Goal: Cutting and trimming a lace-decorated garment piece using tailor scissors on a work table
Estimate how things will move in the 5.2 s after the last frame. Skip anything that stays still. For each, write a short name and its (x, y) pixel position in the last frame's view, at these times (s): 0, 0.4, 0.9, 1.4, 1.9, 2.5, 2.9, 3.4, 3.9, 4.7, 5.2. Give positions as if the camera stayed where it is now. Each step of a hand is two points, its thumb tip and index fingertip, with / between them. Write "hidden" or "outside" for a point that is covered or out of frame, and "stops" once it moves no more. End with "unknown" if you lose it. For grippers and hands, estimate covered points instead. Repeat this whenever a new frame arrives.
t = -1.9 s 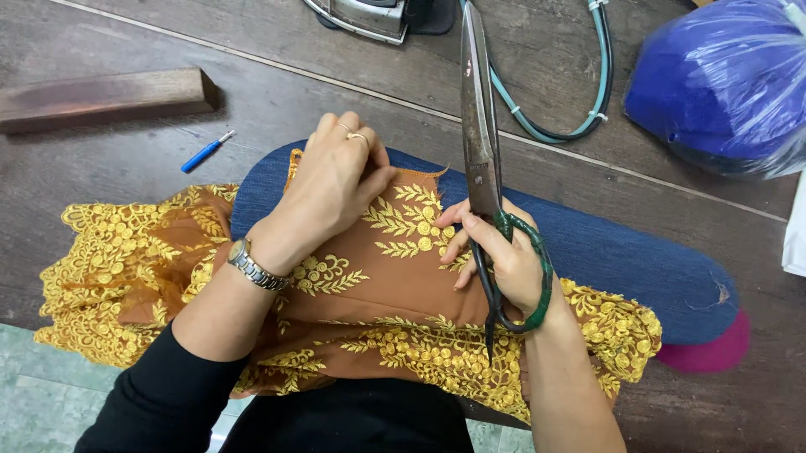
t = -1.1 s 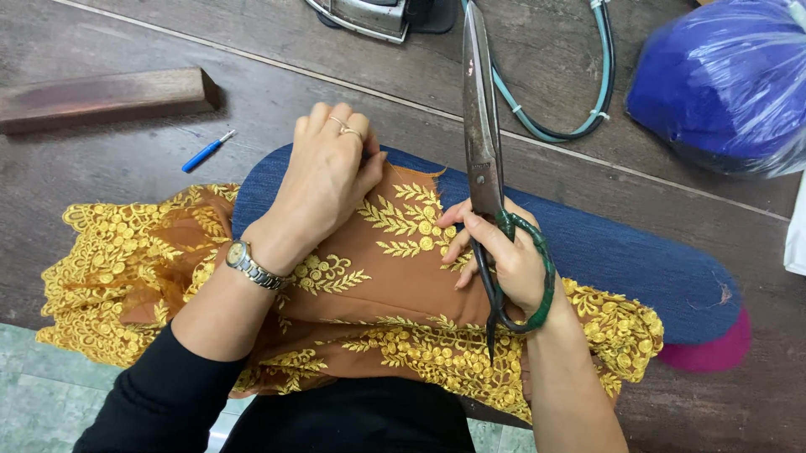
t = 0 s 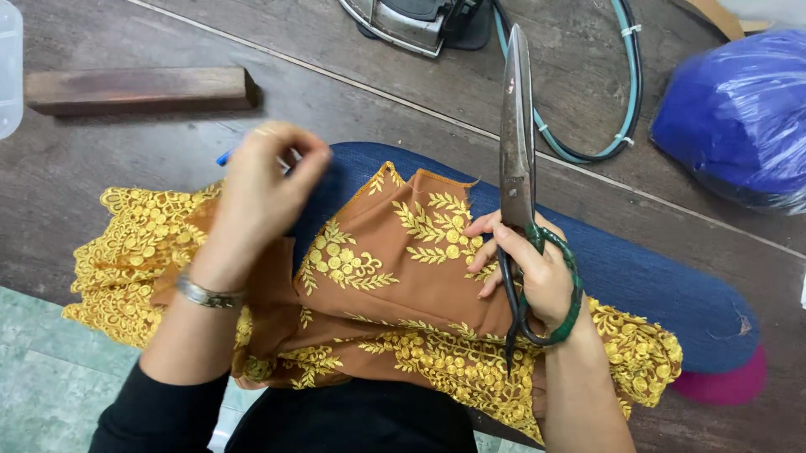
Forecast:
large tailor scissors with green-wrapped handle: (516, 199) (517, 200) (518, 201) (506, 206) (465, 283) (470, 282) (475, 261) (465, 259) (470, 252) (500, 217) (514, 216)
brown garment with yellow lace: (393, 297) (394, 299) (394, 295) (388, 298) (376, 301) (375, 302) (374, 301) (373, 301) (373, 300) (386, 297) (387, 302)
left hand: (328, 149)/(323, 147) (370, 185)/(358, 184) (324, 170)/(316, 165) (307, 210)/(304, 195) (316, 210)/(317, 189) (316, 209)/(316, 190) (316, 210)/(316, 189) (317, 212)/(315, 192) (317, 212)/(316, 192) (362, 159)/(351, 157) (100, 90)/(99, 58)
right hand: (494, 227)/(484, 231) (494, 228)/(484, 233) (494, 228)/(484, 234) (491, 239)/(479, 246) (487, 296)/(464, 326) (495, 288)/(470, 321) (493, 262)/(477, 299) (481, 255)/(473, 299) (488, 256)/(476, 298) (493, 240)/(478, 254) (503, 233)/(497, 257)

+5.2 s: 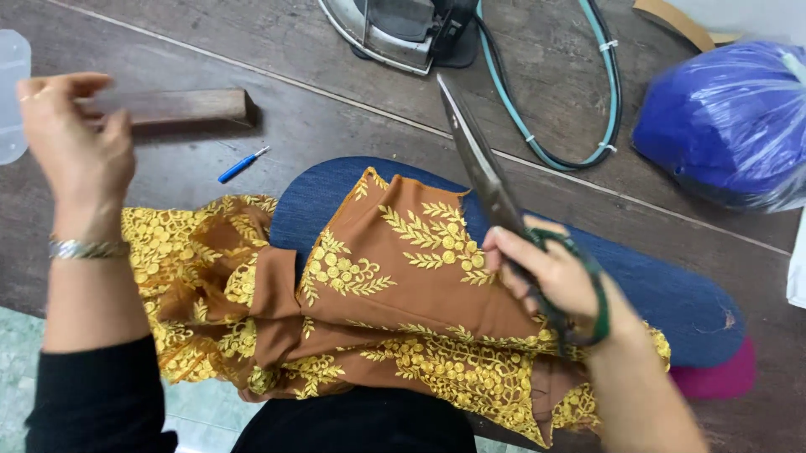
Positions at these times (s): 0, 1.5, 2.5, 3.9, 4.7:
large tailor scissors with green-wrapped handle: (504, 216) (466, 144) (473, 150) stops
brown garment with yellow lace: (388, 302) (389, 286) (392, 302) (415, 294) (420, 296)
left hand: (111, 112)/(111, 83) (357, 198)/(341, 189) (340, 202)/(334, 178) (338, 179)/(324, 152) (471, 346)/(499, 281)
right hand: (494, 233)/(489, 256) (480, 171)/(482, 137) (627, 394)/(634, 387) (699, 285)/(711, 256) (499, 334)/(510, 280)

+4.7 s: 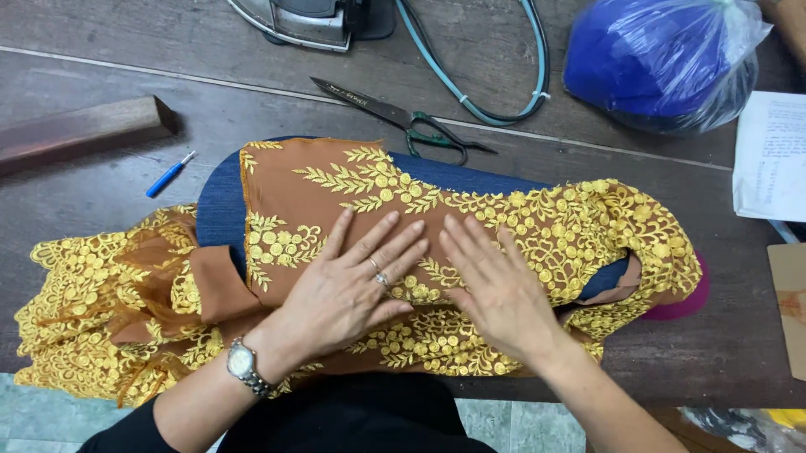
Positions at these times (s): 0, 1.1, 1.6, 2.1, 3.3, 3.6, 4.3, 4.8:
brown garment with yellow lace: (359, 272) (347, 269) (339, 266) (334, 266) (319, 270) (316, 268) (334, 263) (336, 251)
left hand: (416, 311)/(430, 240) (337, 270)/(336, 200) (322, 221)/(325, 160) (303, 211)/(307, 154) (245, 280)/(239, 276) (241, 263)/(237, 247) (324, 220)/(310, 156) (326, 199)/(310, 146)
right hand: (443, 294)/(442, 238) (362, 265)/(341, 204) (351, 222)/(332, 164) (349, 204)/(333, 147) (248, 199)/(213, 165) (297, 153)/(261, 101) (334, 235)/(311, 175) (333, 174)/(320, 120)

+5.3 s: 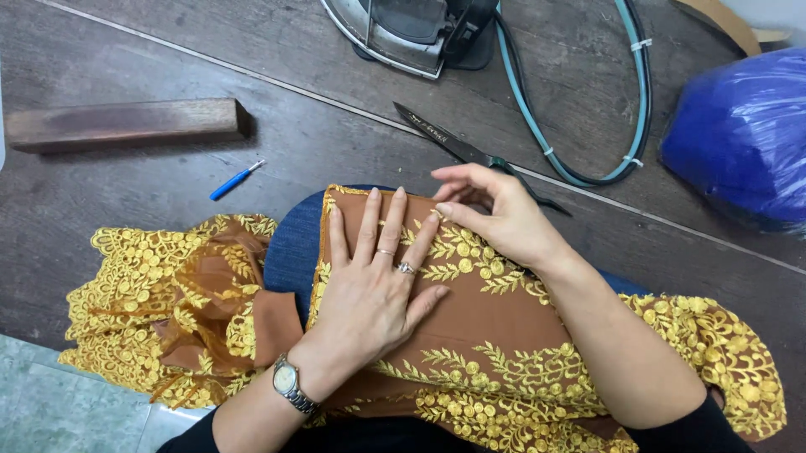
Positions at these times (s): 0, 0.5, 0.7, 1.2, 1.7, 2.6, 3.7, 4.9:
brown garment with yellow lace: (409, 330) (409, 325) (408, 324) (409, 324) (408, 325) (408, 326) (409, 347) (415, 371)
left hand: (449, 291)/(435, 213) (451, 292)/(440, 216) (451, 292)/(439, 217) (451, 292)/(439, 218) (451, 294)/(439, 218) (451, 295)/(439, 218) (445, 301)/(437, 230) (345, 394)/(360, 377)
right hand: (439, 209)/(430, 179) (447, 196)/(437, 186) (454, 188)/(440, 179) (447, 208)/(441, 174) (446, 207)/(438, 173) (455, 191)/(441, 173) (507, 305)/(504, 275) (507, 409)/(511, 402)

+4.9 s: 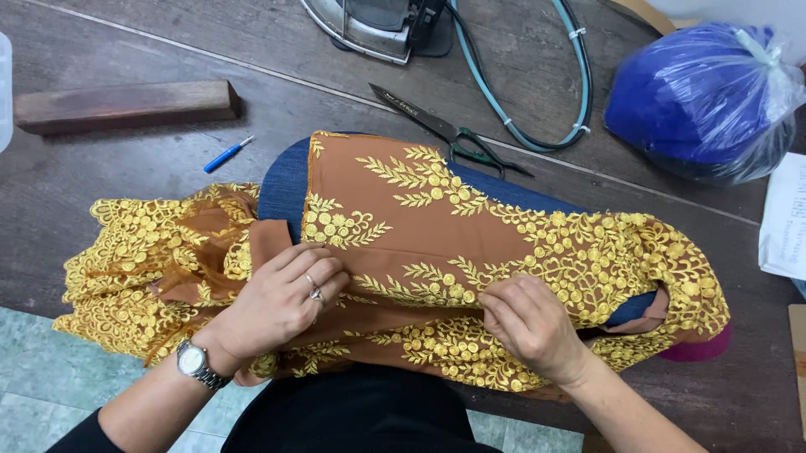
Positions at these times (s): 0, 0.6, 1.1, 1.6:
brown garment with yellow lace: (397, 271) (394, 277) (391, 266) (388, 253)
left hand: (336, 285)/(348, 274) (381, 307)/(389, 264) (398, 244)/(397, 183) (395, 217)/(394, 157)
right hand: (480, 305)/(483, 296) (444, 333)/(445, 286) (397, 277)/(400, 213) (398, 209)/(399, 153)

